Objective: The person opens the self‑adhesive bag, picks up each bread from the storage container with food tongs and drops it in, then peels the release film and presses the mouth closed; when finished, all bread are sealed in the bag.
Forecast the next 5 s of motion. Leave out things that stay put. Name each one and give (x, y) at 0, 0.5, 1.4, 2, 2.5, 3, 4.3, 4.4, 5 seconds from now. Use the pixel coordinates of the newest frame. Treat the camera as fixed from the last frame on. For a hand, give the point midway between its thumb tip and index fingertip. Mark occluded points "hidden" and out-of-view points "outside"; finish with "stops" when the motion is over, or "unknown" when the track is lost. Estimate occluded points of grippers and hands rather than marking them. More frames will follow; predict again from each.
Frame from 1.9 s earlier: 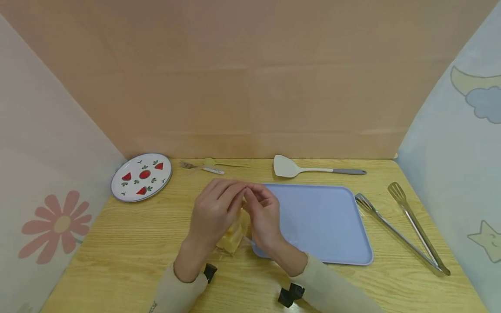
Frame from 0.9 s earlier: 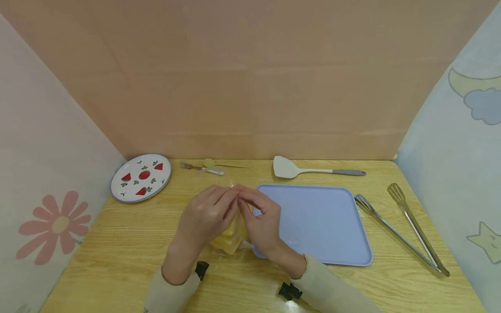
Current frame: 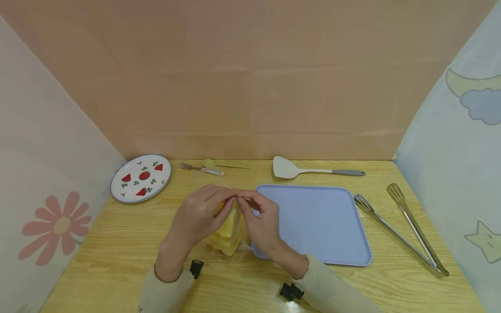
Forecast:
clear plastic bag with bread: (228, 230) (227, 230) (227, 230) (227, 228) (224, 224) (219, 221) (223, 220) stops
thin translucent release film strip: hidden hidden hidden hidden hidden hidden (220, 185) (217, 184) (188, 176)
left hand: (237, 199) (237, 197) (235, 199) (234, 196) (220, 184) (197, 171) (205, 182) (199, 180) (170, 174)
right hand: (238, 199) (237, 202) (236, 203) (238, 201) (241, 199) (248, 196) (256, 196) (257, 195) (262, 195)

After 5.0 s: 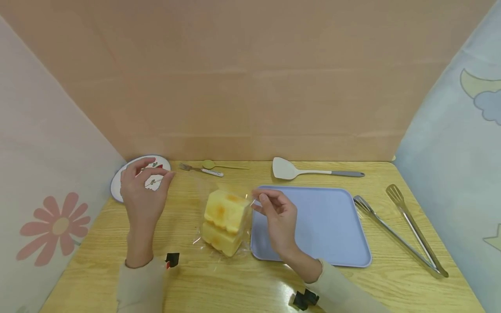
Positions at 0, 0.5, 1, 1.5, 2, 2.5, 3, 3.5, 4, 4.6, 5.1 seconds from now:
thin translucent release film strip: (188, 177) (154, 173) (144, 170) (161, 188) hidden hidden hidden hidden hidden hidden hidden
left hand: (170, 175) (140, 175) (118, 175) (149, 193) (153, 206) (135, 197) (132, 190) (177, 180) (202, 184) (205, 182) (203, 179)

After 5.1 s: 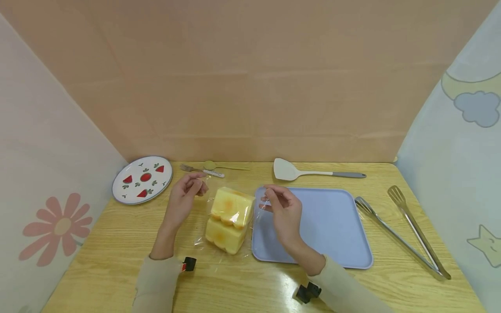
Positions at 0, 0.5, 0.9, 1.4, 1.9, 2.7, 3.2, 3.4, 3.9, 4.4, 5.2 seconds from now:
clear plastic bag with bread: (229, 219) (227, 221) (227, 221) (227, 223) (227, 224) (230, 229) (228, 226) (228, 226) (226, 224) stops
left hand: (205, 179) (203, 185) (199, 186) (197, 194) (199, 196) (200, 199) (203, 191) (205, 190) (202, 186) (196, 181) (190, 178)
right hand: (269, 191) (268, 188) (266, 189) (265, 195) (262, 200) (265, 203) (263, 198) (263, 199) (260, 196) (264, 191) (271, 186)

